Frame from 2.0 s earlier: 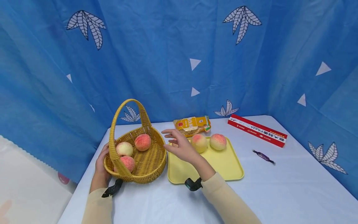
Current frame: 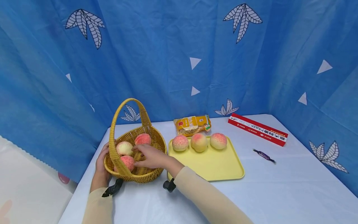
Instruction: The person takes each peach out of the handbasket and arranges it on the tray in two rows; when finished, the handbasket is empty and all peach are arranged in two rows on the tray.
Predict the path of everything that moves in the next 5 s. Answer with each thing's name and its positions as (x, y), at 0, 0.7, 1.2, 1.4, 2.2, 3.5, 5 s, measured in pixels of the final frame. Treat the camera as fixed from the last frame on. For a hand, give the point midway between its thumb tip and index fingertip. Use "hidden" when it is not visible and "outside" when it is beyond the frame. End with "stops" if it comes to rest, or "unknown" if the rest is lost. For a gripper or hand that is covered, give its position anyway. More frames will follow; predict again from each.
pink and yellow peach: (126, 164) (126, 164) (127, 164) (128, 164) (130, 164) (131, 160) (144, 155)
right hand: (130, 159) (123, 162) (123, 164) (125, 164) (126, 162) (128, 162) (141, 154)

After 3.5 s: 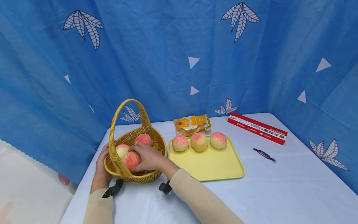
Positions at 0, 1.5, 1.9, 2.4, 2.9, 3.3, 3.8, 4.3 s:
pink and yellow peach: (131, 161) (144, 156) (149, 157) (155, 155) (173, 150) (180, 151) (182, 162) (182, 163)
right hand: (127, 162) (141, 154) (146, 154) (155, 152) (170, 148) (176, 150) (178, 160) (179, 163)

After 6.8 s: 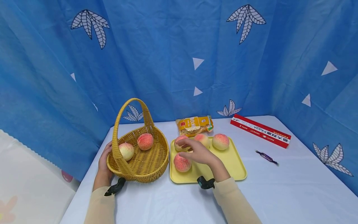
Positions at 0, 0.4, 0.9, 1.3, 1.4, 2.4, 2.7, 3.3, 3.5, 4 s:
right hand: (177, 150) (167, 142) (151, 142) (148, 142) (147, 141) (142, 140) (142, 141) (144, 140) (143, 142) (143, 144)

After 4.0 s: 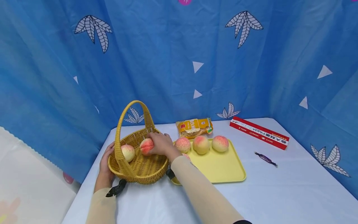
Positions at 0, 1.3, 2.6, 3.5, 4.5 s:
reddish-pink peach: (148, 147) (148, 144) (181, 137) (203, 145) (205, 158)
right hand: (144, 146) (146, 143) (179, 135) (201, 142) (202, 156)

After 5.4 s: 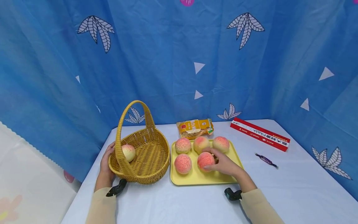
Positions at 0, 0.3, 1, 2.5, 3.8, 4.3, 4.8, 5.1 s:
right hand: (203, 161) (203, 161) (203, 161) (198, 149) (164, 144) (151, 145) (142, 146) (137, 148)

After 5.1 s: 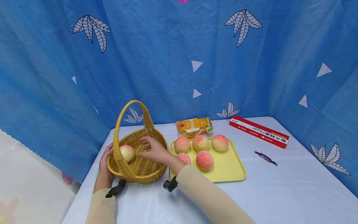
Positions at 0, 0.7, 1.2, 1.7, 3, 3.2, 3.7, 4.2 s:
pale yellow and pink peach: (126, 153) (126, 153) (126, 152) (127, 154) (129, 157) (132, 156) (139, 154) (147, 153)
right hand: (136, 149) (127, 152) (123, 154) (124, 156) (126, 158) (128, 155) (135, 154) (144, 152)

